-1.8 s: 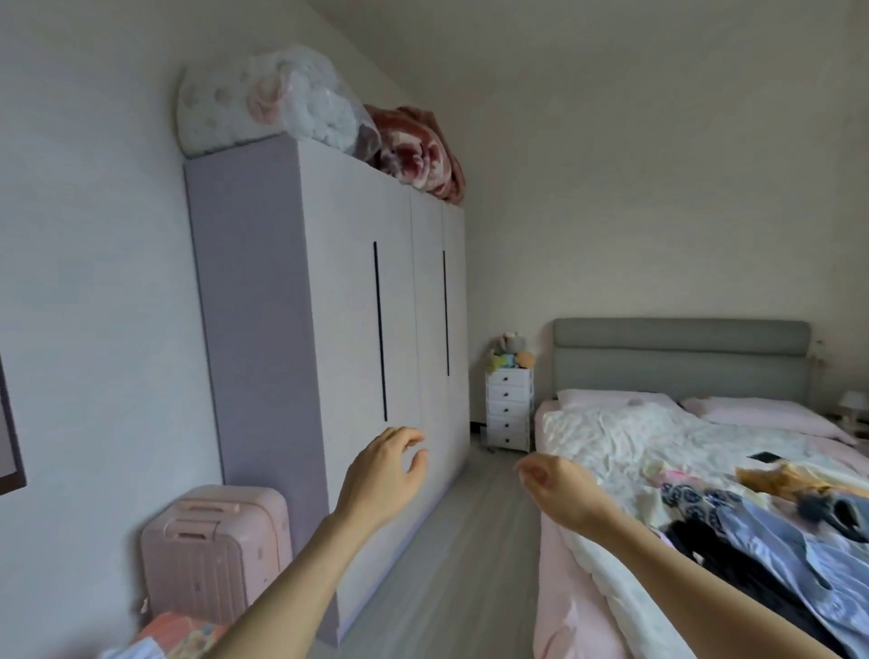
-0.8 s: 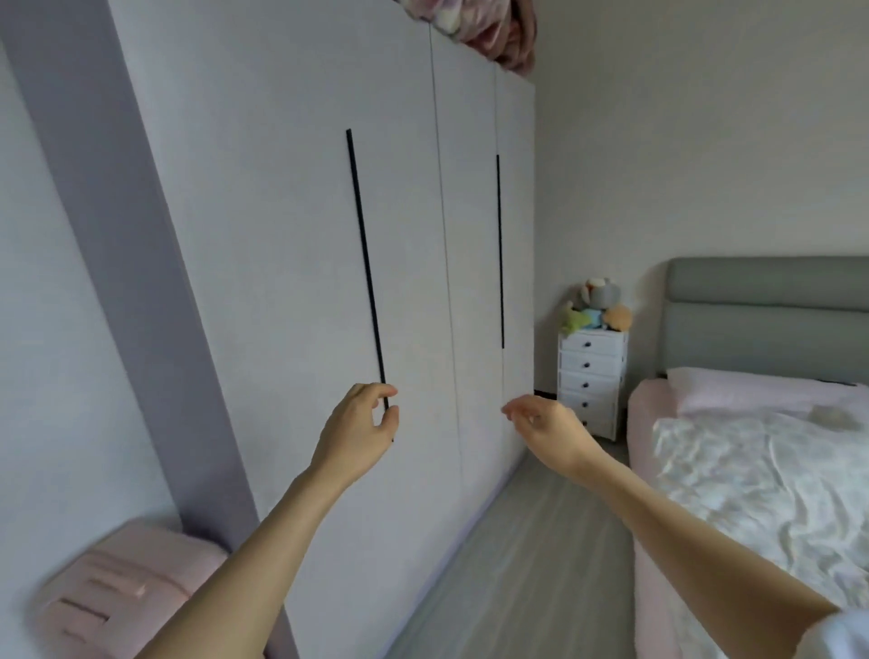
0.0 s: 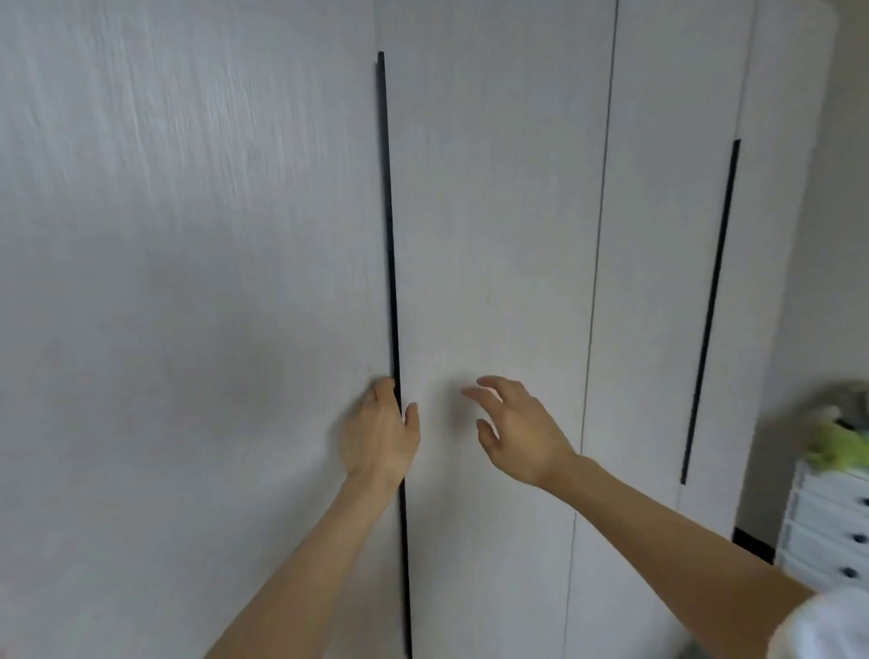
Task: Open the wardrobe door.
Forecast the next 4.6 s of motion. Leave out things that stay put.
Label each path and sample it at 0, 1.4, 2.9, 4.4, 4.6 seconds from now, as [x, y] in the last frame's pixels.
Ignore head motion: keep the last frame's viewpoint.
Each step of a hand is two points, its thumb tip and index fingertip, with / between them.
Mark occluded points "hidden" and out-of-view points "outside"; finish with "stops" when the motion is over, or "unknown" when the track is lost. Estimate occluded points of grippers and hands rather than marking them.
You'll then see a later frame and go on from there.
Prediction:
wardrobe door with long black handle: [197, 326] outside outside stops
plain wardrobe door without handle: [492, 326] [492, 326] [543, 256] [797, 339] outside

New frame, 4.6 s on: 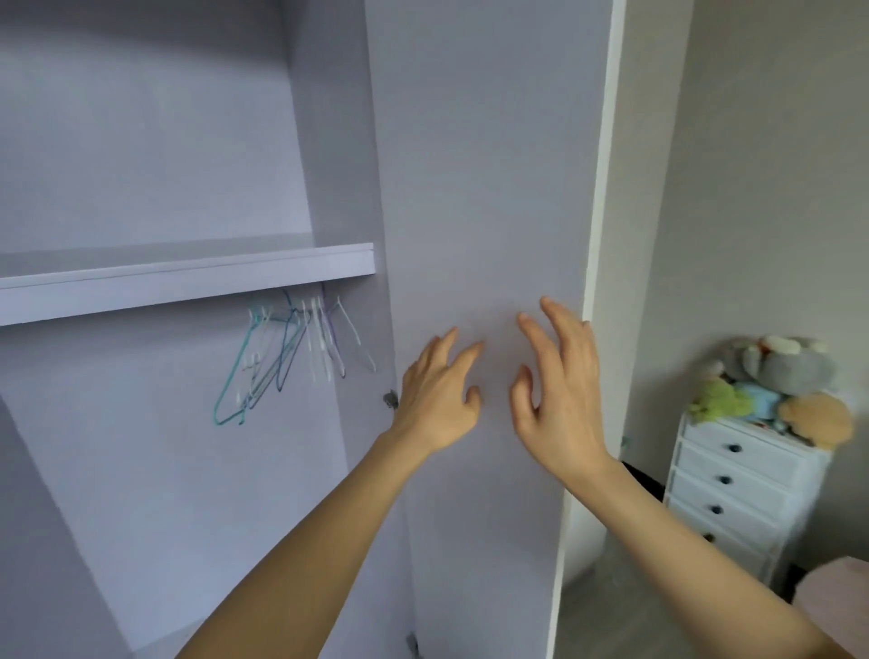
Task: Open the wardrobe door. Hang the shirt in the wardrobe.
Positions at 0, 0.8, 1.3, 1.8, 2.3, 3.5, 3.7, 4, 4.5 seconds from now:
light blue striped shirt: hidden hidden hidden hidden hidden outside outside [122, 553] [101, 508]
left hand: [473, 383]/[480, 333] outside unknown
right hand: [528, 366]/[525, 312] outside unknown

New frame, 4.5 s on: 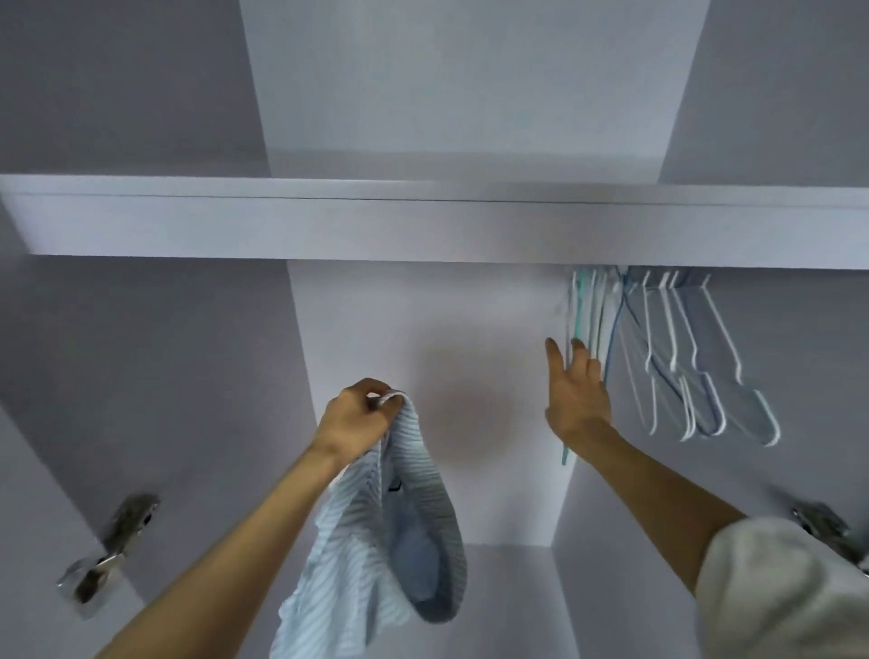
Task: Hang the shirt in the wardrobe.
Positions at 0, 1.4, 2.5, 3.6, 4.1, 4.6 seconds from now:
light blue striped shirt: [377, 537] [461, 591] [471, 605] [466, 617] [470, 625] outside
white wire hanger: hidden [588, 329] [599, 329] [626, 329] [555, 381] [463, 509]
left hand: [395, 394]/[396, 394] [443, 445]/[434, 433] [452, 463]/[446, 451] [447, 461]/[437, 449] [457, 474]/[453, 452] [469, 582]/[480, 561]
right hand: [555, 399]/[556, 331] [626, 344]/[645, 315] [619, 408]/[626, 371] [643, 401]/[647, 393] [609, 451]/[593, 467] [564, 627]/[559, 650]

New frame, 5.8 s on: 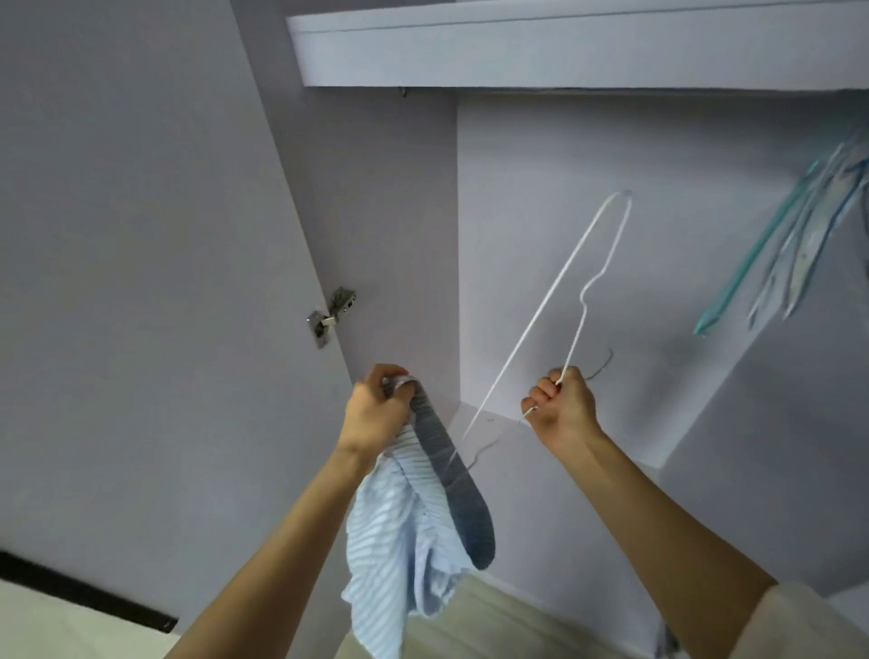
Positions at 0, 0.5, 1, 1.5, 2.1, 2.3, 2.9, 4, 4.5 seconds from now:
light blue striped shirt: [411, 516] [448, 450] [453, 445] [433, 465] [509, 415] [491, 443] [480, 466] [495, 475] [445, 439]
white wire hanger: [543, 351] [511, 381] [553, 366] [513, 383] [536, 383] [505, 389] [501, 395] [512, 390] [458, 353]
left hand: [405, 381]/[410, 373] [374, 344]/[379, 337] [385, 365]/[393, 384] [430, 320]/[440, 335] [383, 358]/[395, 351] [428, 352]/[424, 326] [426, 346]/[425, 366] [454, 379]/[458, 365] [396, 345]/[404, 343]
right hand: [548, 383]/[558, 383] [558, 372]/[544, 382] [608, 354]/[594, 359] [541, 382]/[528, 386] [549, 351]/[548, 371] [523, 357]/[524, 376] [523, 351]/[518, 367] [535, 346]/[532, 362] [588, 385]/[584, 384]

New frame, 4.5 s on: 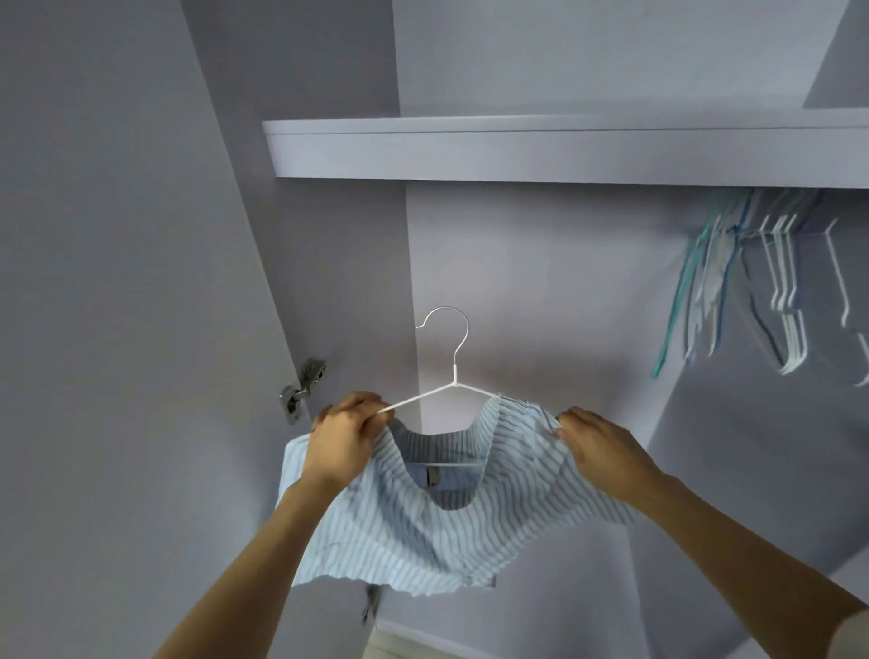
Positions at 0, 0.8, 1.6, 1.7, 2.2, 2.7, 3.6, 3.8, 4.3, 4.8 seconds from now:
light blue striped shirt: [448, 503] [455, 373] [404, 336] [402, 333] [394, 316] stops
white wire hanger: [452, 414] [452, 281] [396, 233] [393, 229] stops
left hand: [382, 412]/[388, 408] [364, 259]/[350, 187] [345, 231]/[337, 148] [343, 233]/[337, 154] [329, 390]/[320, 356] outside unknown
right hand: [567, 431]/[562, 430] [476, 326]/[474, 311] [398, 274]/[396, 259] [392, 282]/[390, 262] [406, 395]/[392, 389] outside unknown

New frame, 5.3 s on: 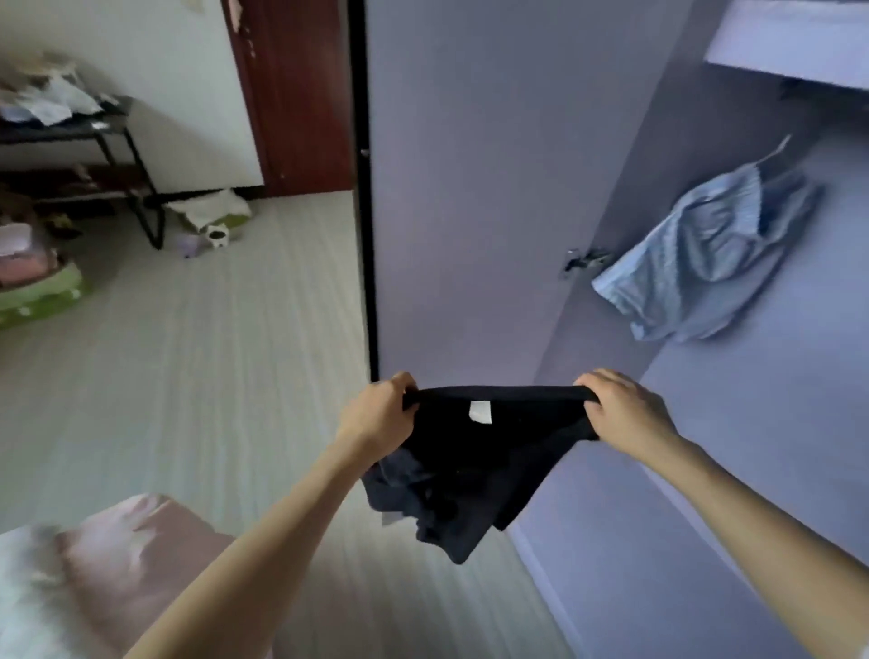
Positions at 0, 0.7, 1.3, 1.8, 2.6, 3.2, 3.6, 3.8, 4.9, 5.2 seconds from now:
black shirt: [468, 459] [847, 428] [807, 357] [753, 408] [676, 396] [700, 398] [748, 395] [737, 409] [751, 409] [753, 409]
teal plastic hanger: outside outside outside outside [831, 424] [844, 353] [786, 379] [800, 393] [779, 380] [794, 370]
left hand: [412, 394]/[412, 385] [823, 322]/[833, 323] [846, 309]/[859, 309] [778, 340]/[774, 349] [683, 345]/[686, 350] [713, 338]/[725, 346] [704, 325]/[736, 319] [632, 305]/[646, 303] [710, 319]/[706, 304] [662, 327]/[658, 324]
right hand: [591, 394]/[572, 384] outside outside outside outside/[860, 457] outside outside/[856, 416] outside [803, 352]/[795, 364] [822, 353]/[814, 361]

